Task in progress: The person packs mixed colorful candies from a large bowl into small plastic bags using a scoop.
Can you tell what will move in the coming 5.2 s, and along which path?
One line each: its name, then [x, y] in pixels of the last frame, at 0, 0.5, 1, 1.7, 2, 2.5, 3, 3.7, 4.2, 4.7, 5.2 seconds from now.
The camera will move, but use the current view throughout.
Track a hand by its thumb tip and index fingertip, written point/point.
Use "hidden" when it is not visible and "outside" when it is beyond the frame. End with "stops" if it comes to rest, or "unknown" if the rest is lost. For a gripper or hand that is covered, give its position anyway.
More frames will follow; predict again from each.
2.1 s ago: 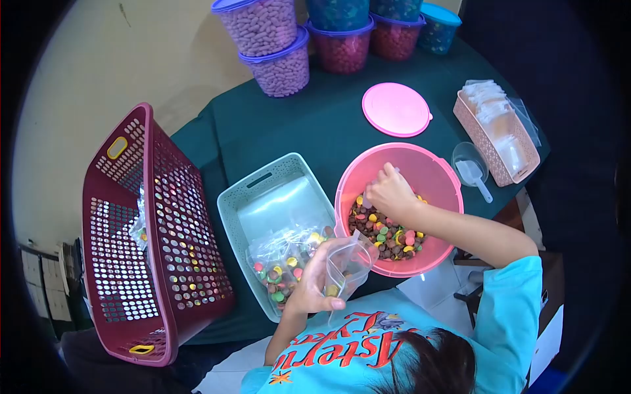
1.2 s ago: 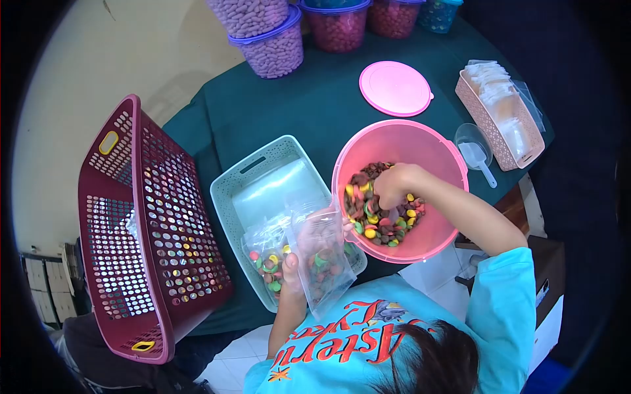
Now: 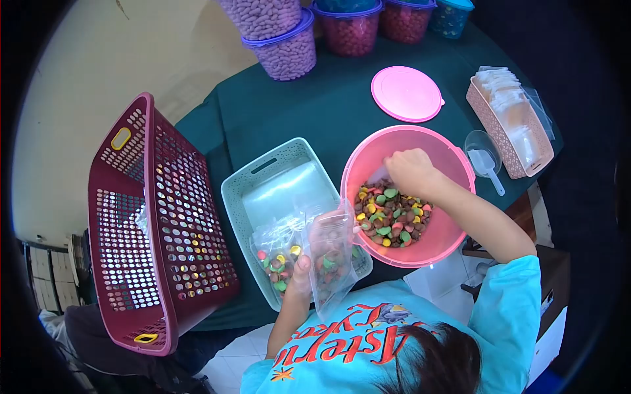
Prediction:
clear plastic scoop: [381, 172] [395, 206] [396, 182] [384, 176] [398, 203] [396, 170] [399, 194] [395, 225] [401, 222] [400, 223] [395, 227]
left hand: [303, 261]/[336, 213] [302, 263]/[334, 214] [307, 261]/[344, 213] [305, 264]/[340, 216] [304, 264]/[339, 218] [315, 267]/[340, 217] [321, 271]/[338, 214] [292, 260]/[326, 214] [286, 264]/[326, 211] [295, 267]/[332, 211] [292, 269]/[331, 214]
right hand: [397, 177]/[396, 175] [415, 212]/[405, 208] [405, 185]/[405, 183] [396, 172]/[397, 171] [409, 207]/[403, 200] [410, 172]/[413, 172] [408, 196]/[405, 185] [413, 236]/[414, 223] [427, 231]/[423, 220] [409, 232]/[411, 223] [438, 247]/[432, 230]

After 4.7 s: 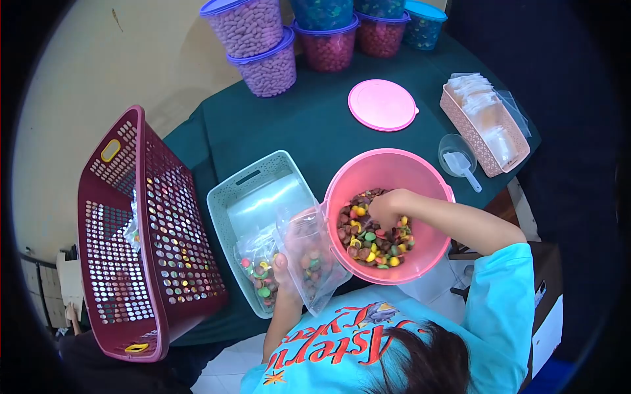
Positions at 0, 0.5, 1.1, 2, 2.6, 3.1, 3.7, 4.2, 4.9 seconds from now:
clear plastic scoop: [381, 225] [372, 218] [372, 199] [361, 199] [383, 214] [378, 190] [391, 225] [403, 201] [389, 207]
small clear zip bag: [312, 258] [310, 262] hidden hidden [312, 264] [313, 265] [295, 262] [332, 253] [351, 248]
right hand: [390, 232]/[391, 224] [414, 235]/[406, 218] [398, 217]/[394, 206] [380, 211]/[374, 196] [425, 215]/[413, 199] [404, 199]/[398, 185] [397, 228]/[401, 224] [420, 190]/[439, 187] [412, 193]/[428, 184]

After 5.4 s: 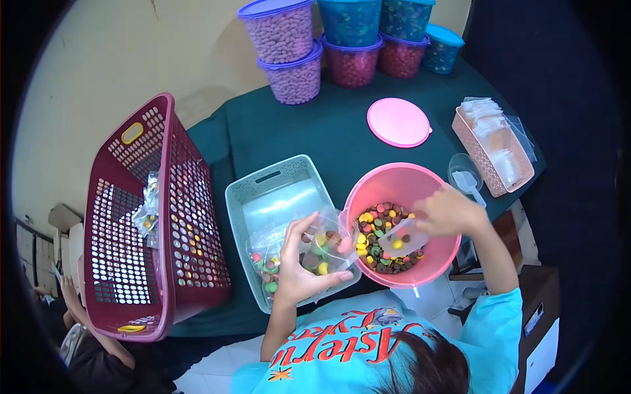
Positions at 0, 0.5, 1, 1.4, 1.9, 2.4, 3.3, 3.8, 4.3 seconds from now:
clear plastic scoop: [404, 237] [393, 230] stops
small clear zip bag: [328, 248] [342, 277] [303, 283] [294, 298] [306, 307] [308, 310] [298, 310] [318, 341] [283, 282]
left hand: [350, 277]/[317, 217] [332, 286]/[304, 229] [284, 277]/[284, 258] [269, 284]/[277, 273] [288, 294]/[290, 283] [296, 299]/[297, 292] [292, 304]/[293, 300] [304, 338]/[295, 343] [272, 283]/[252, 266]
right hand: [417, 227]/[424, 216] [367, 260]/[353, 250] [320, 260]/[308, 250] [304, 269]/[298, 271] [311, 289]/[300, 281] [309, 297]/[305, 295] [299, 304]/[298, 297] [335, 329]/[334, 325] [295, 257]/[292, 241]

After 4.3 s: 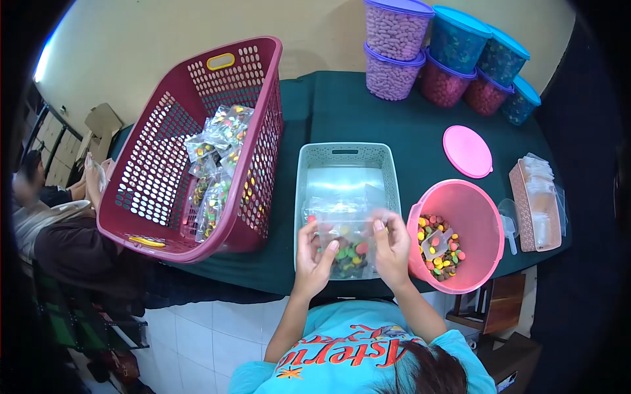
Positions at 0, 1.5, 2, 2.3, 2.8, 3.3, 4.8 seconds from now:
small clear zip bag: [348, 246] [353, 240] [350, 240] [349, 238] [348, 232] [346, 221] [349, 179]
filled candy bag: [315, 213] [331, 234] [323, 232] [321, 228] [320, 221] [320, 210] [321, 178]
filled candy bag: [372, 209] [384, 231] [377, 226] [376, 226] [376, 221] [375, 211] [377, 180]
left hand: [337, 244]/[321, 222] [341, 222]/[338, 201] [350, 285]/[349, 246] [328, 281]/[348, 240] [329, 269]/[350, 232] [331, 259]/[350, 222] [339, 229]/[331, 177]
right hand: [371, 226]/[372, 211] [358, 228]/[361, 204] [362, 273]/[358, 241] [382, 269]/[356, 237] [372, 255]/[356, 231] [371, 245]/[355, 218] [338, 213]/[355, 174]

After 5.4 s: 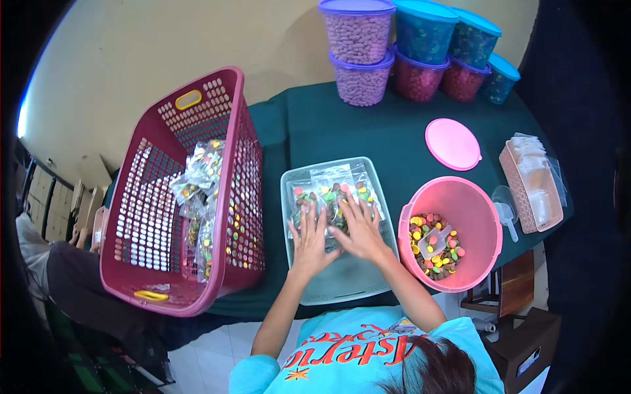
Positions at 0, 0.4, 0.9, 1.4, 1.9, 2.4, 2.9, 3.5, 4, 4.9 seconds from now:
small clear zip bag: hidden hidden hidden hidden [539, 206] [557, 182] [490, 194] [382, 278] [397, 256] [410, 277]
left hand: [341, 253]/[323, 210] [337, 271]/[323, 241] [518, 262]/[529, 243] [536, 222]/[543, 203] [526, 229]/[533, 208] [532, 232]/[539, 196] [484, 259]/[512, 189] [394, 316]/[417, 273] [414, 283]/[413, 231] [420, 305]/[420, 249]
right hand: [332, 231]/[342, 201] [350, 294]/[356, 268] [510, 294]/[509, 288] [543, 216]/[545, 213] [533, 222]/[531, 221] [559, 193]/[558, 191] [518, 224]/[514, 218] [400, 310]/[417, 309] [428, 250]/[445, 249] [417, 289]/[418, 275]

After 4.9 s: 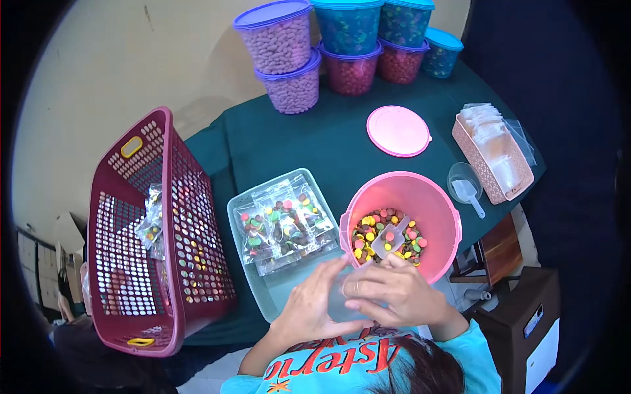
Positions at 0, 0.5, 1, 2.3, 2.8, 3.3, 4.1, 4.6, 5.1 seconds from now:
clear plastic scoop: [389, 239] [388, 240] [390, 244] [383, 243] [388, 242] [383, 246] [401, 262] [407, 263] [386, 243]
small clear zip bag: [345, 295] [291, 284] [296, 283] [331, 293] [332, 280] [350, 273] [374, 278] [379, 277] [372, 265]
left hand: [366, 318]/[352, 265] [271, 300]/[281, 246] [264, 275]/[302, 244] [321, 308]/[343, 261] [348, 310]/[329, 259] [371, 293]/[348, 244] [391, 295]/[357, 254] [397, 296]/[363, 255] [387, 284]/[359, 239]
right hand: [354, 307]/[352, 294] [402, 227]/[394, 217] [399, 232]/[399, 228] [391, 234]/[387, 232] [395, 227]/[396, 224] [397, 227]/[401, 219] [421, 235]/[421, 229] [430, 240]/[425, 233] [411, 231]/[406, 223]

